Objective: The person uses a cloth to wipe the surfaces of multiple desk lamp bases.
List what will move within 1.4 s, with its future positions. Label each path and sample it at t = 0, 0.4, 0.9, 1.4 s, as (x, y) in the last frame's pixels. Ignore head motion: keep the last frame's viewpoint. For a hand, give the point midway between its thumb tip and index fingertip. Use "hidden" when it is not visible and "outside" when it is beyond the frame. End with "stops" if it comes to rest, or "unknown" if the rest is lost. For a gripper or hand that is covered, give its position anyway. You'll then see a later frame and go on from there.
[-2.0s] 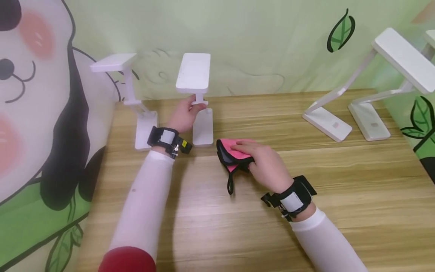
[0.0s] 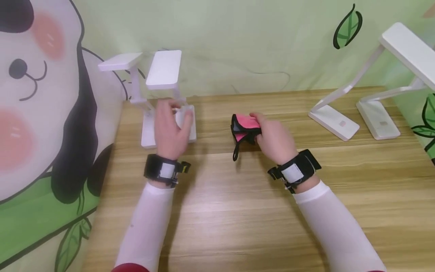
pink cloth with black trim: (245, 126) (238, 125) (240, 127) (237, 120)
left hand: (188, 108) (236, 120) (229, 122) (227, 119)
right hand: (248, 125) (238, 125) (242, 126) (328, 100)

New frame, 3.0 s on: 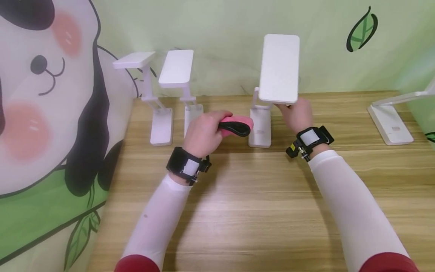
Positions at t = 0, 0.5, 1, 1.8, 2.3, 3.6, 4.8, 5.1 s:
pink cloth with black trim: (236, 126) (242, 126) (257, 131) (257, 130) (259, 132) (253, 122) (254, 128) (253, 138)
left hand: (229, 124) (235, 122) (247, 123) (233, 102) (252, 95) stops
right hand: (271, 101) (263, 105) (247, 128) (256, 137) (253, 140) (240, 128) (245, 136) (249, 145)

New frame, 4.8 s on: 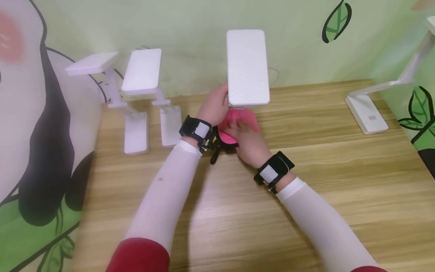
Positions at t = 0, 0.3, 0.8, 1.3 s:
pink cloth with black trim: (235, 127) (235, 137) (235, 125) (233, 126)
right hand: (227, 135) (231, 145) (227, 133) (227, 132)

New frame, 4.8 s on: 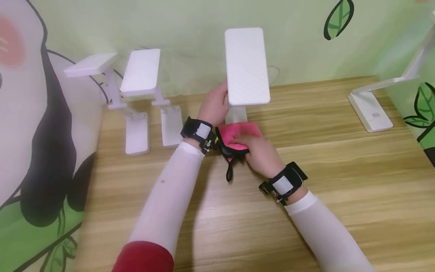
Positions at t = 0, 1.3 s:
pink cloth with black trim: (237, 138) (234, 123)
right hand: (234, 143) (233, 126)

